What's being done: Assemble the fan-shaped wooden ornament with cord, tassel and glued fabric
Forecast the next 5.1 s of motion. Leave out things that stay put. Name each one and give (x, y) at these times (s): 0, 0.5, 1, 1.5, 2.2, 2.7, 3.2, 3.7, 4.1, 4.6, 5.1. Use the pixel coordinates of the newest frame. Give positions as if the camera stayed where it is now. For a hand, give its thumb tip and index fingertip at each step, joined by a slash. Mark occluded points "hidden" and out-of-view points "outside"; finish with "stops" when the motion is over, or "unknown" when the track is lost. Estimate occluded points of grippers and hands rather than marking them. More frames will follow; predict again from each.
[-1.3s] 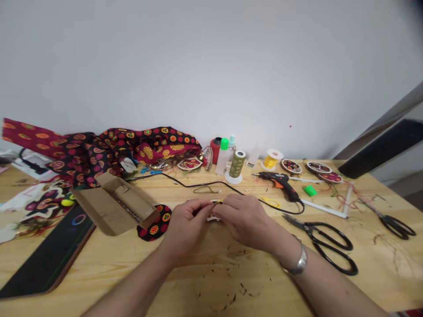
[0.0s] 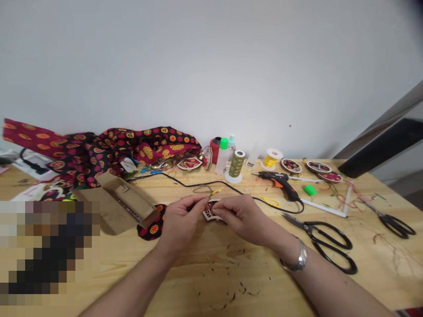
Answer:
large black scissors: (321, 238) (321, 238) (321, 238) (317, 234) (311, 242) (237, 221) (268, 222) (304, 224) stops
right hand: (218, 212)/(221, 223) (218, 218)/(215, 222) (232, 197)/(227, 202) (320, 230)/(315, 232) (309, 250)/(304, 239) (240, 230)/(245, 220) unknown

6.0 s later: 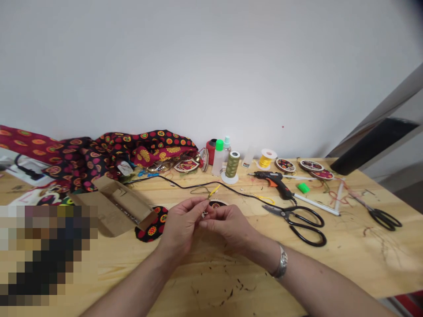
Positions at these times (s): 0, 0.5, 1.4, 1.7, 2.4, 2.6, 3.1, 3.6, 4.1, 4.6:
yellow cord tassel with olive thread: (213, 193) (214, 199) (215, 201) (215, 199) (218, 196) (223, 208) (226, 213) (221, 224) (223, 221) (224, 232)
left hand: (209, 202)/(208, 201) (211, 206)/(212, 208) (212, 206)/(211, 210) (212, 205)/(211, 210) (211, 207)/(209, 213) (216, 215)/(213, 219) (217, 220)/(216, 223) (212, 230)/(211, 233) (215, 227)/(213, 232) (213, 235)/(213, 240)
right hand: (199, 225)/(201, 226) (214, 214)/(213, 218) (216, 214)/(219, 219) (215, 210)/(214, 218) (220, 194)/(222, 201) (216, 206)/(215, 204) (220, 202)/(212, 202) (214, 221)/(208, 214) (219, 214)/(219, 215) (213, 225)/(208, 216)

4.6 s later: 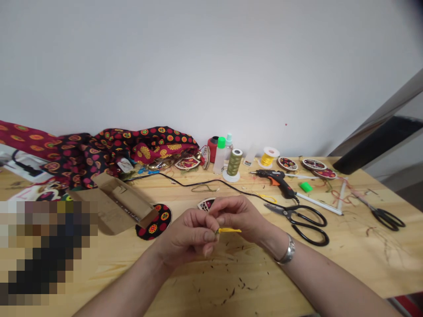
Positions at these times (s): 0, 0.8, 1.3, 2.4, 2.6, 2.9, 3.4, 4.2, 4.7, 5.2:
yellow cord tassel with olive thread: (227, 231) (227, 224) (217, 199) stops
left hand: (216, 234)/(216, 239) (217, 229)/(217, 233) (215, 207)/(214, 213) (213, 203)/(215, 207) stops
right hand: (216, 223)/(211, 215) (222, 218)/(222, 219) (220, 202)/(221, 209) (220, 204)/(217, 211) (222, 203)/(221, 211) (223, 205)/(223, 210) (219, 208)/(213, 213) (220, 206)/(218, 214) (223, 207)/(221, 211) (223, 209)/(221, 214)

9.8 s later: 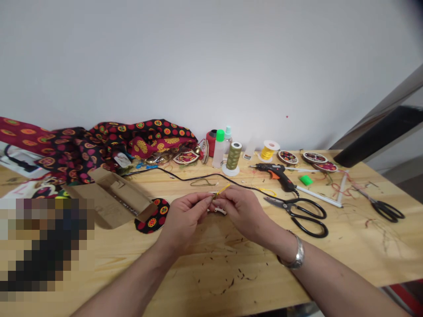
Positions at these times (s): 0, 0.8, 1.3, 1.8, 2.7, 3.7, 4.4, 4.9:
yellow cord tassel with olive thread: (221, 191) (219, 192) (219, 193) (219, 193) (224, 194) (224, 194) (227, 211) (238, 222)
left hand: (214, 198)/(216, 197) (214, 196)/(217, 199) (214, 197)/(217, 199) (214, 197)/(217, 199) (215, 200)/(217, 196) (212, 201)/(217, 198) (226, 213)/(223, 226) (228, 221)/(228, 230)
right hand: (218, 200)/(215, 208) (217, 202)/(216, 212) (217, 202)/(216, 212) (217, 201)/(216, 211) (214, 202)/(215, 211) (213, 204)/(216, 212) (222, 209)/(221, 209) (221, 205)/(224, 207)

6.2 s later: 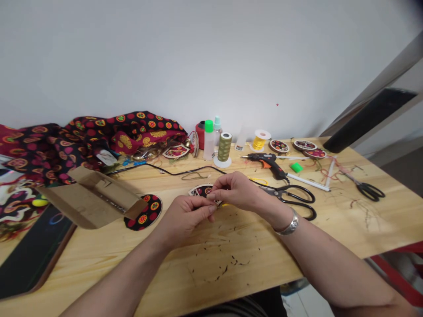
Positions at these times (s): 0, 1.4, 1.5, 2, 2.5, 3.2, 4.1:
yellow cord tassel with olive thread: (221, 203) (225, 204) (225, 205) (225, 204) (221, 193) (211, 182) (214, 183)
left hand: (216, 207)/(216, 217) (216, 209)/(220, 212) (216, 209)/(220, 213) (218, 207)/(217, 214) (213, 198)/(211, 209) (205, 189)/(206, 192) (208, 191)/(210, 194)
right hand: (209, 195)/(214, 200) (213, 182)/(219, 191) (213, 182)/(219, 190) (208, 188)/(216, 194) (208, 191)/(212, 197) (205, 190)/(206, 191) (205, 190)/(207, 190)

